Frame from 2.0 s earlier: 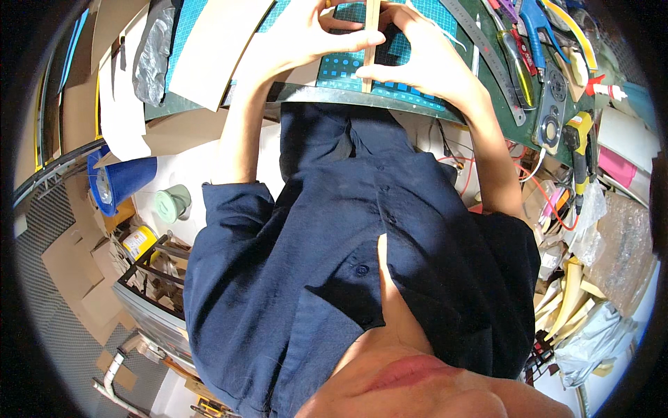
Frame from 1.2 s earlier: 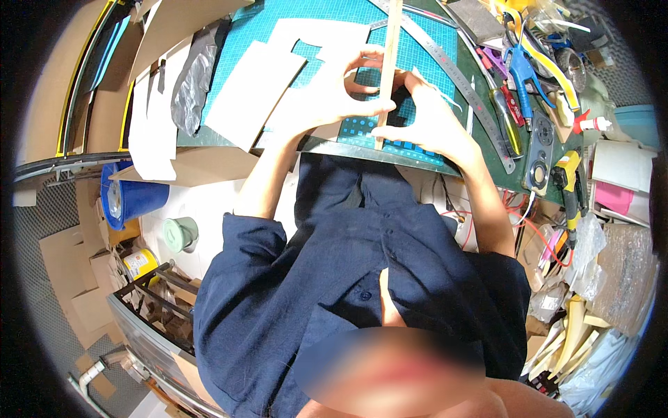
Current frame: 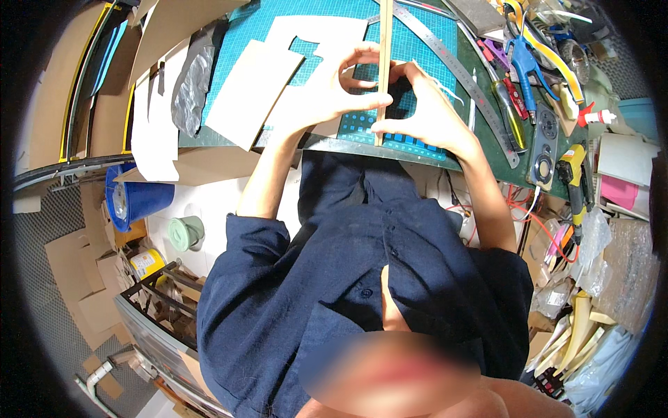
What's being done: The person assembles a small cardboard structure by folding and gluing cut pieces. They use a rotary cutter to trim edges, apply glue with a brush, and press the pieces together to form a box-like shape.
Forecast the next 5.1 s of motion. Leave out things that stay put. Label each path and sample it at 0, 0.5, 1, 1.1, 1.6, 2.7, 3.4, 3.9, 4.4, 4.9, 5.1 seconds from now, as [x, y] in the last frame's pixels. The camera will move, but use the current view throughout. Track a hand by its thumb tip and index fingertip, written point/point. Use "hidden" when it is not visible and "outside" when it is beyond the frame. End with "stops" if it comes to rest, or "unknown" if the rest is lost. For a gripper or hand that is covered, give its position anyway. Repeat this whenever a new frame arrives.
triangular cardboard stack: [384, 63] [387, 67] [386, 80] [386, 83] [373, 73] [286, 95] [325, 71] [372, 77] [396, 57] stops
left hand: [389, 110]/[379, 49] [390, 112]/[380, 53] [393, 110]/[388, 56] [394, 109]/[389, 56] [376, 119]/[373, 49] [268, 86]/[333, 41] [286, 85]/[347, 32] [367, 127]/[378, 38] [393, 83]/[385, 21] [394, 84]/[390, 30] [393, 81]/[387, 24]
right hand: [377, 129]/[392, 78] [376, 127]/[392, 74] [376, 126]/[392, 79] [378, 124]/[390, 73] [370, 134]/[385, 69] [346, 83]/[343, 74] [401, 65]/[366, 56] [412, 85]/[387, 75] [437, 91]/[401, 100] [433, 96]/[398, 106] [429, 93]/[396, 99]

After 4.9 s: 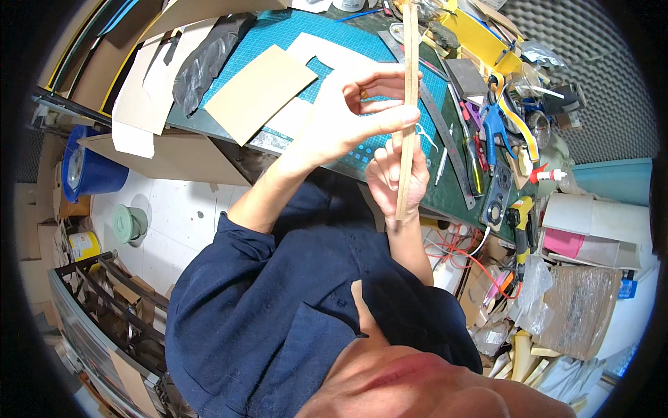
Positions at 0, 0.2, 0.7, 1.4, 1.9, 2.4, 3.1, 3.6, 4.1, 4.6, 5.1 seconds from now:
triangular cardboard stack: [410, 99] [409, 98] [402, 109] [403, 111] [399, 101] [403, 109] [380, 107] [344, 96] [362, 103] [355, 106] [345, 91]
left hand: [416, 119]/[417, 79] [411, 117]/[413, 73] [405, 122]/[405, 107] [402, 121]/[406, 104] [402, 82]/[408, 57] [406, 94]/[413, 66] [355, 115]/[405, 87] [289, 82]/[365, 62] [339, 84]/[370, 80] [333, 80]/[375, 81] [337, 83]/[345, 66]
right hand: [424, 137]/[396, 138] [422, 135]/[396, 133] [415, 123]/[406, 115] [412, 118]/[398, 111] [407, 129]/[384, 136] [408, 133]/[389, 150] [405, 128]/[380, 112] [360, 110]/[361, 107] [359, 100]/[371, 111] [350, 103]/[363, 92] [363, 113]/[363, 99]

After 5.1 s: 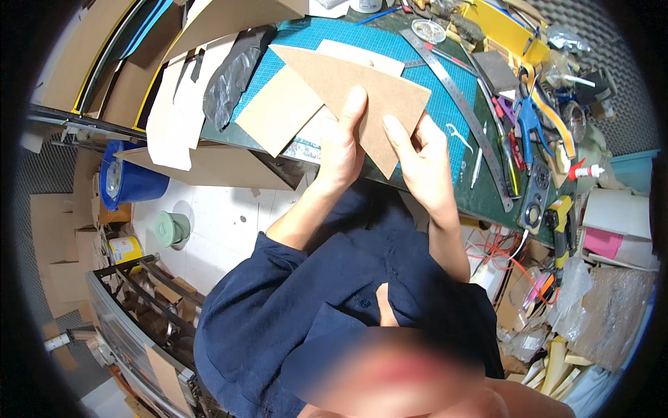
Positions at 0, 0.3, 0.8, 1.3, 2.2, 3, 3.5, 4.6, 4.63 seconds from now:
triangular cardboard stack: [367, 99] [367, 105] [337, 138] [322, 112] [320, 105] stops
left hand: [357, 93]/[365, 73] [311, 88]/[262, 66] [323, 156]/[325, 132] [310, 106]/[316, 92] [305, 99]/[310, 89] stops
right hand: [388, 121]/[388, 105] [393, 126]/[392, 112] [361, 152]/[356, 133] outside outside outside outside outside outside

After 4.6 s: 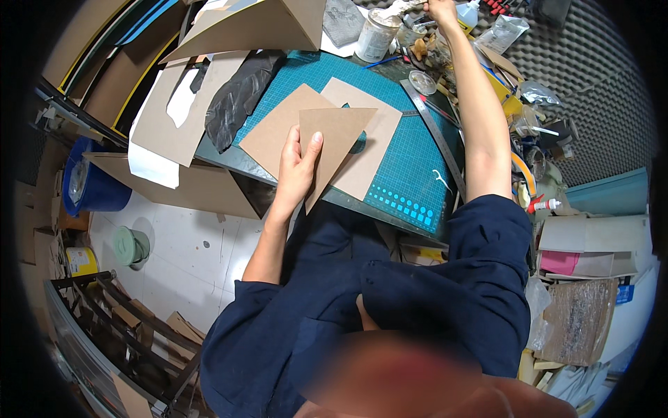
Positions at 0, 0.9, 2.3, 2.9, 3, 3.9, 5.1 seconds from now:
triangular cardboard stack: [331, 142] [333, 141] [337, 126] [390, 144] [394, 145] [399, 146] [391, 147]
glue brush with wooden handle: [408, 6] [427, 8] [469, 48] [468, 197] [462, 204] [488, 190] [494, 194]
left hand: [321, 135]/[321, 124] [322, 134]/[322, 123] [327, 140]/[315, 124] [362, 155]/[374, 137] [365, 156]/[378, 138] [371, 157]/[379, 141] [366, 163]/[366, 148]
right hand: outside outside [504, 60]/[488, 52] [466, 218]/[480, 210] [450, 222]/[470, 213] [474, 202]/[483, 204] [477, 200]/[486, 204]

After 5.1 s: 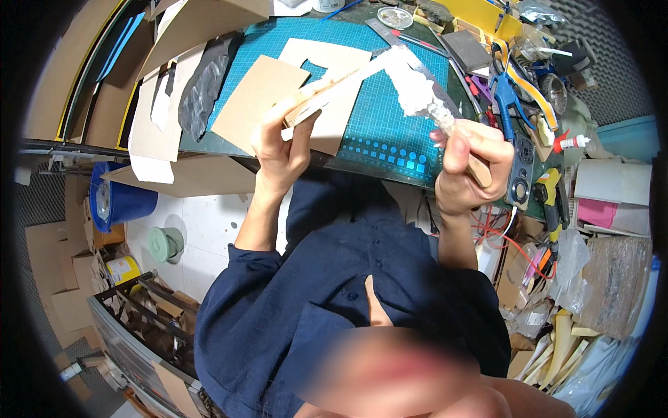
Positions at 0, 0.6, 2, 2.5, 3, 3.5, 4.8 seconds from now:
triangular cardboard stack: [332, 91] [338, 84] [325, 84] [337, 80] [336, 73] [328, 77] [233, 102]
glue brush with wooden handle: [438, 113] [393, 148] [449, 83] [387, 143] [381, 142] [364, 161] outside
left hand: [312, 116]/[297, 100] [306, 110]/[310, 86] [307, 108]/[297, 87] [310, 104]/[310, 79] [314, 103]/[305, 81] [306, 98]/[302, 73] [211, 127]/[197, 111]
right hand: [448, 132]/[464, 136] [414, 158]/[440, 159] [470, 99]/[478, 106] [402, 160]/[422, 156] [401, 167]/[423, 155] [378, 188]/[405, 167] outside

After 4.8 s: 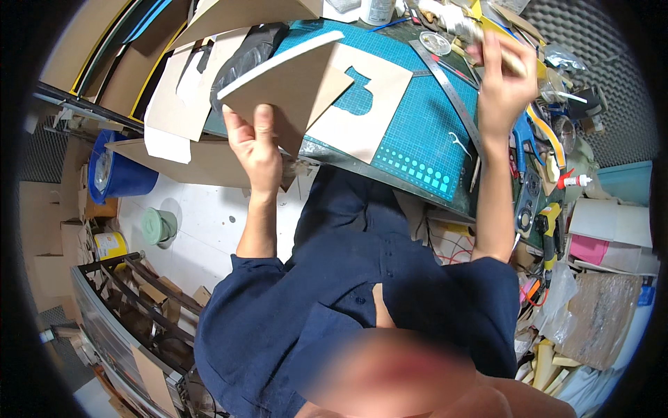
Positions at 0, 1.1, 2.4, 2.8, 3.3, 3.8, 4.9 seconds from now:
triangular cardboard stack: [287, 89] [263, 148] [323, 57] [322, 85] [296, 72] [298, 78] [300, 82]
rectangular cardboard sheet: [330, 86] [298, 94] [503, 106] [495, 105] [495, 106] [494, 103] [507, 131]
pale cardboard sheet with cutout: [357, 102] [356, 105] [323, 80] stops
left hand: [260, 108]/[246, 88] [251, 161]/[278, 133] [323, 45]/[339, 35] [289, 55]/[337, 64] [310, 77]/[290, 52] [312, 100]/[276, 60] [311, 112]/[279, 68]
right hand: [487, 37]/[492, 34] [306, 106]/[331, 54] [531, 125]/[543, 124] [502, 125]/[541, 124] [497, 130]/[536, 115] [498, 140]/[527, 110] [538, 152]/[531, 152]

